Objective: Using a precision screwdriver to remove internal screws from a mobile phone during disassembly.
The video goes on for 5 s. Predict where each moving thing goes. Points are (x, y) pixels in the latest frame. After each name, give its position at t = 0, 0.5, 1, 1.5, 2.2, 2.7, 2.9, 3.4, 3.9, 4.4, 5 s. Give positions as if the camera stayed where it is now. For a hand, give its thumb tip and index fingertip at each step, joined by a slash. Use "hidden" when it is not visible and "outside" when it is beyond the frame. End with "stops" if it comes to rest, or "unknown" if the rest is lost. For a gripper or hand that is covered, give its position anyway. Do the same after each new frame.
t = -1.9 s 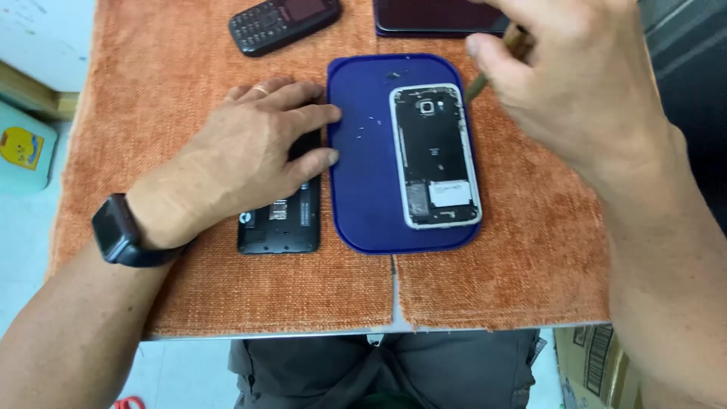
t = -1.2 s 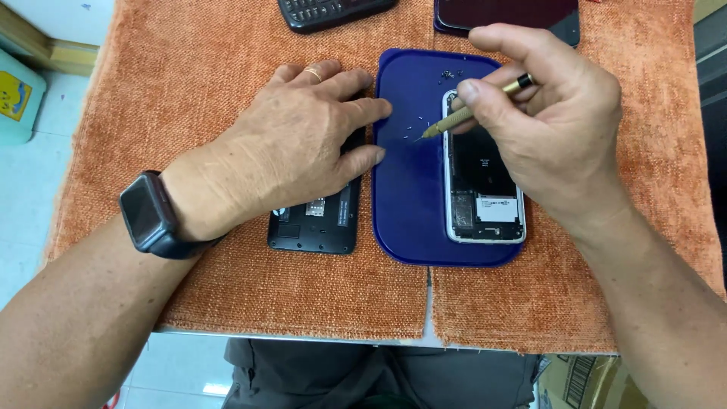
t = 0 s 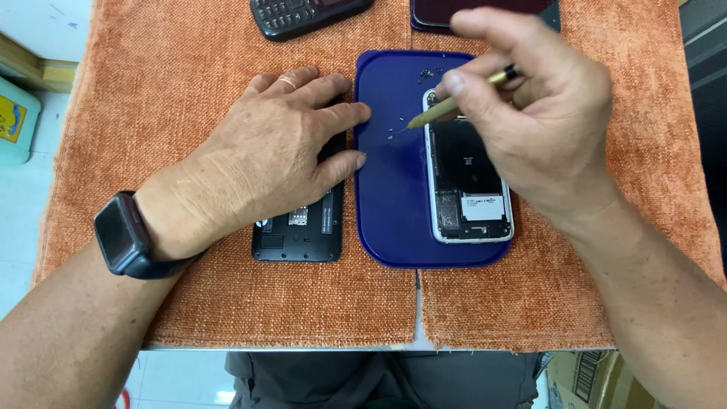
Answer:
gold precision screwdriver: (457, 101) (529, 38) (556, 42) (562, 58) (564, 64) (525, 94) (519, 94) (514, 97) stops
tiny silver screw: hidden (436, 80) (469, 53) (474, 76) (467, 90) (439, 127) stops
right hand: (445, 73)/(459, 18) (534, 3)/outside outside (594, 23)/outside (585, 46)/(582, 7) (546, 82)/(542, 30) (537, 76)/(537, 32) (527, 80)/(526, 35) (523, 82)/(520, 38) (523, 78)/(522, 34) (526, 77)/(522, 34)

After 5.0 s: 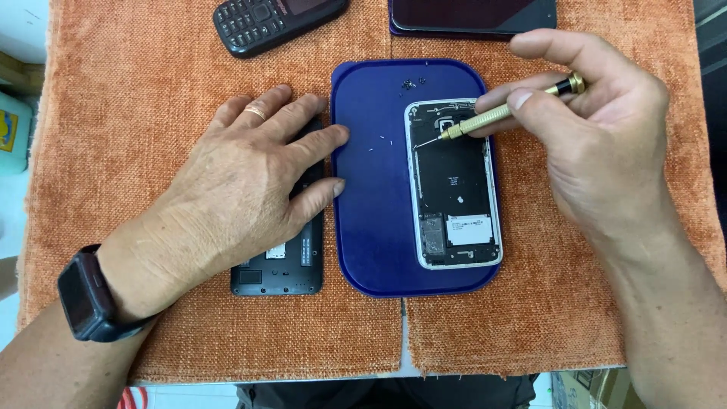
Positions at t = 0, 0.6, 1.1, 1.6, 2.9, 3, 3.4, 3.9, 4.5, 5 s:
gold precision screwdriver: (500, 112) (499, 116) (493, 129) (484, 138) (481, 133) (481, 132) (493, 129) (486, 136) (488, 134) (495, 132)
left hand: (339, 188)/(342, 129) (339, 189)/(343, 130) (356, 185)/(366, 127) (397, 204)/(407, 143) (412, 211)/(409, 144) (411, 208)/(410, 144) stops
right hand: (514, 92)/(509, 44) (514, 101)/(508, 45) (504, 111)/(502, 59) (495, 124)/(491, 72) (493, 120)/(484, 71) (496, 118)/(485, 72) (512, 111)/(504, 60) (501, 119)/(491, 69) (507, 116)/(496, 68) (512, 112)/(504, 63)

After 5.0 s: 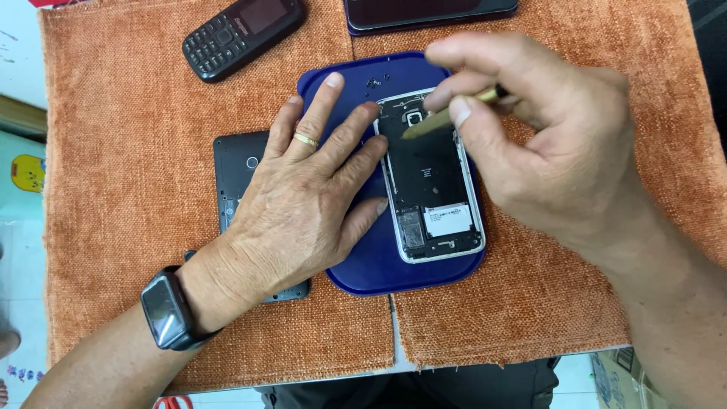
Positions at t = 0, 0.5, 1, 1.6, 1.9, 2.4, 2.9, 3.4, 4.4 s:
gold precision screwdriver: (444, 117) (453, 105) (455, 103) (452, 108) (440, 116) (443, 114) (445, 112) (434, 119) (432, 121)
left hand: (385, 203)/(383, 143) (391, 201)/(386, 141) (388, 202)/(382, 135) (386, 197)/(383, 137) (382, 190)/(377, 137) (381, 188)/(383, 141) (378, 182)/(372, 136) stops
right hand: (457, 95)/(440, 48) (472, 80)/(454, 31) (473, 78)/(455, 28) (471, 78)/(453, 24) (458, 87)/(440, 35) (459, 87)/(446, 34) (466, 83)/(449, 31) (446, 96)/(434, 44) (444, 94)/(434, 42)

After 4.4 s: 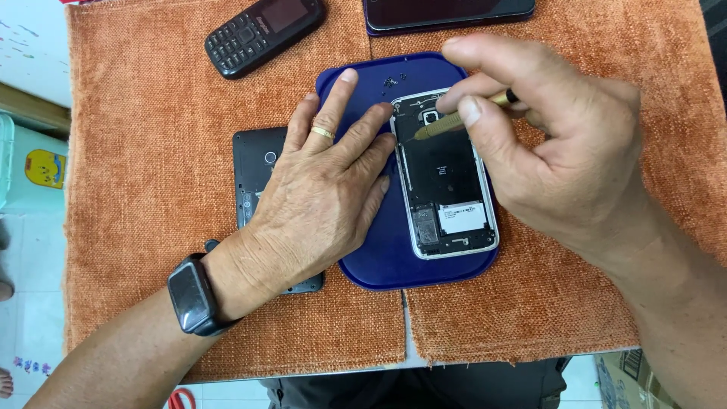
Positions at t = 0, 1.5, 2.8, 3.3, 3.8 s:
gold precision screwdriver: (453, 119) (428, 96) (422, 110) (402, 131) (423, 119)
black keypad phone: (265, 33) (265, 33) (262, 42) (242, 64) (243, 65)
left hand: (391, 178)/(393, 140) (258, 77)/(259, 41) (267, 73)/(238, 51) (259, 108)/(225, 34) (282, 124)/(225, 16)
right hand: (466, 93)/(459, 42) (391, 73)/(379, 37) (393, 79)/(350, 36) (410, 98)/(335, 41) (402, 72)/(371, 38)

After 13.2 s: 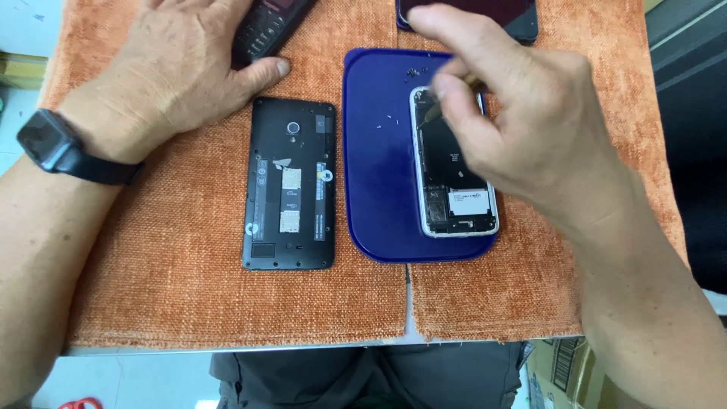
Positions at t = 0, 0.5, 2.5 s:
gold precision screwdriver: (450, 98) (464, 51) hidden
left hand: (282, 68)/outside (284, 64)/outside outside
right hand: (456, 68)/(422, 16) (434, 32)/(422, 31) (460, 44)/(424, 30)

